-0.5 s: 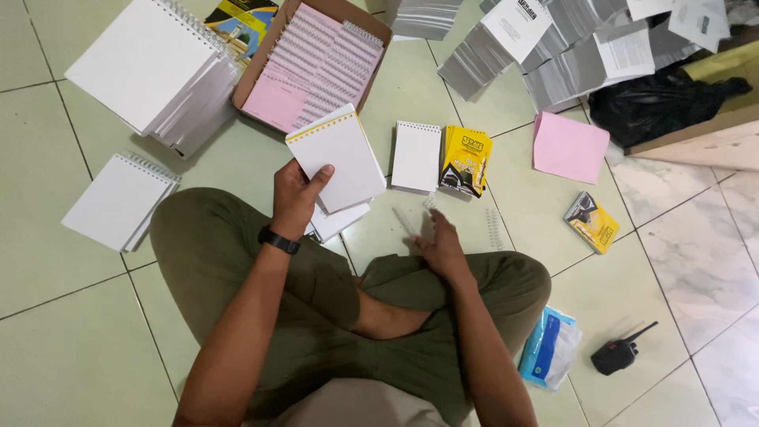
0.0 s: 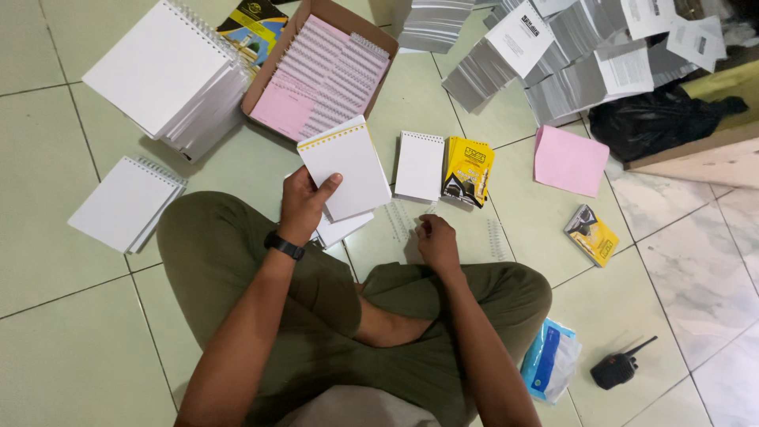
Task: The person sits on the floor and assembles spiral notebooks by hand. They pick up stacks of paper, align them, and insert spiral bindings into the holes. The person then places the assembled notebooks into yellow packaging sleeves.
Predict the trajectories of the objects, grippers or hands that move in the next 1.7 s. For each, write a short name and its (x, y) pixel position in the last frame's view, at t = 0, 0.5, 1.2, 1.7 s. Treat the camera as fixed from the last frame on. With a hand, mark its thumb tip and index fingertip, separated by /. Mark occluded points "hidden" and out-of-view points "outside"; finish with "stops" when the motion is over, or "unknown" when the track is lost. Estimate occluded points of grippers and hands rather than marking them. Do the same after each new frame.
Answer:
white paper stack with yellow punched edge: (345, 170) (354, 185) (389, 285) (393, 294)
white spiral binding coil: (427, 213) (420, 222) (487, 249) (455, 256)
left hand: (342, 173)/(334, 171) (353, 184)/(344, 184) (382, 272)/(385, 269) (389, 281)/(393, 273)
right hand: (420, 228)/(423, 219) (415, 229)/(418, 220) (480, 252)/(481, 242) (447, 260)/(453, 253)

